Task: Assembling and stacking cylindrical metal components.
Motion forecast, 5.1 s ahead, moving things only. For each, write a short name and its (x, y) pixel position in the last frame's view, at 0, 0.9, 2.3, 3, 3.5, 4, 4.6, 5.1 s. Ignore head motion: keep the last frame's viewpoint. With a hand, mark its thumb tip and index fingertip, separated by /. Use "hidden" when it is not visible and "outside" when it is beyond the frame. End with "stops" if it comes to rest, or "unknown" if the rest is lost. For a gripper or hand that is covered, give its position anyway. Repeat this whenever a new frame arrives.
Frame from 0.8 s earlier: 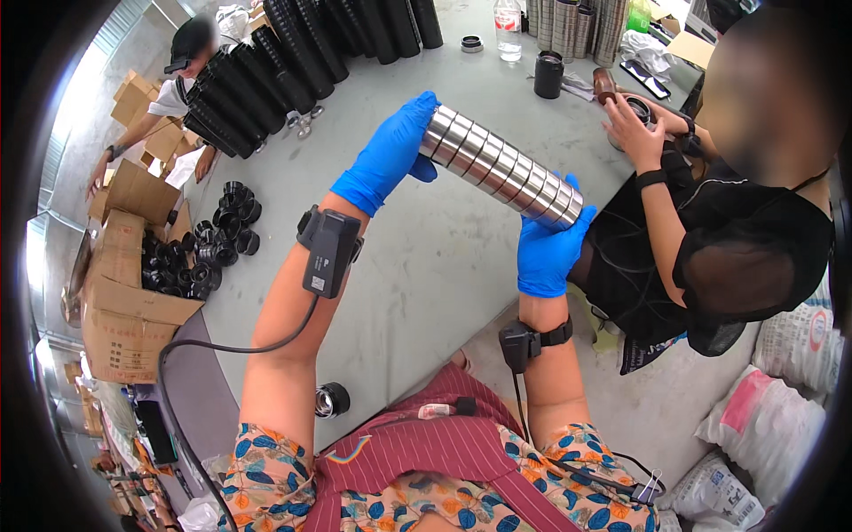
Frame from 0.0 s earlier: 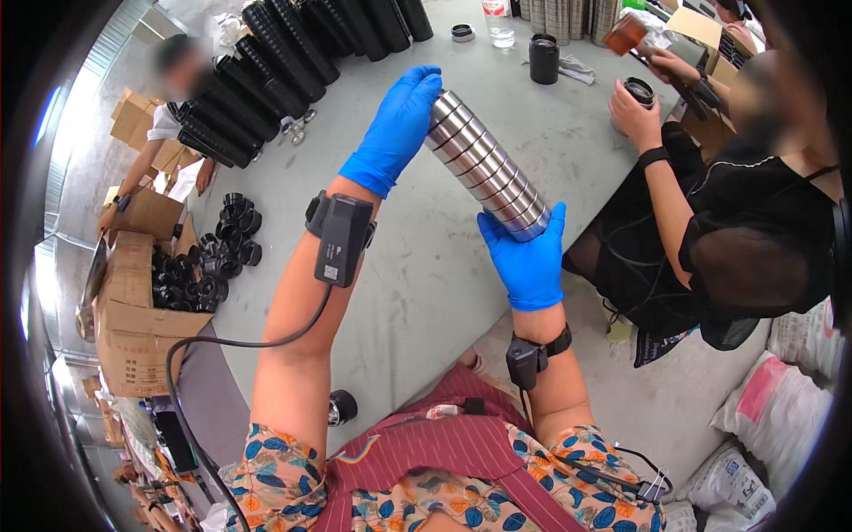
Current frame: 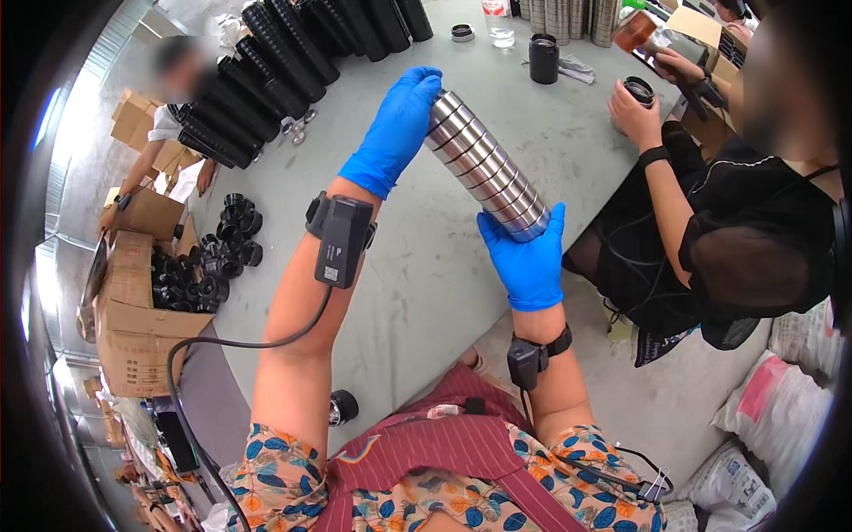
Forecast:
stack of shiny steel rings: (487, 165) (421, 383) (411, 393) (413, 396) (415, 397) (413, 395) (410, 394) (411, 388)
left hand: (428, 84)/(447, 85) (392, 299)/(416, 288) (382, 307)/(407, 299) (389, 314)/(416, 303) (392, 313)/(417, 302) (388, 312)/(414, 301) (384, 309)/(410, 300) (375, 315)/(406, 295)
right hand: (559, 203)/(517, 186) (487, 450)/(435, 415) (466, 372)/(447, 375) (442, 380)/(443, 368) (442, 384)/(445, 366) (465, 366)/(455, 358) (455, 432)/(429, 402) (452, 468)/(424, 399)

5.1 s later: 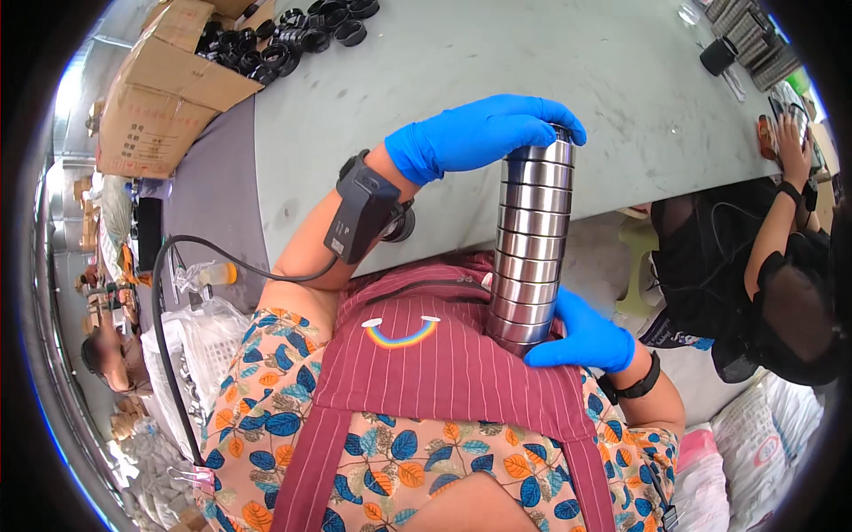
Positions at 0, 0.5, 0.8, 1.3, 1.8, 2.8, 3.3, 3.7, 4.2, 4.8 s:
stack of shiny steel rings: (534, 239) (508, 224) (488, 242) (493, 242) (493, 238) (498, 241) (484, 245) (480, 243) (475, 221) (636, 113)
left hand: (555, 138)/(580, 142) (529, 90)/(563, 122) (498, 115)/(542, 134) (503, 123)/(551, 141) (501, 121)/(545, 141) (513, 139)/(532, 138) (506, 114)/(533, 148) (495, 115)/(527, 147) (469, 101)/(508, 129) (690, 78)/(717, 60)
right hand: (529, 356)/(517, 262) (516, 336)/(473, 281) (521, 321)/(503, 287) (514, 291)/(496, 215) (549, 260)/(537, 203) (519, 318)/(489, 275) (492, 289)/(469, 208) (504, 277)/(488, 193) (499, 341)/(487, 311) (582, 172)/(599, 129)

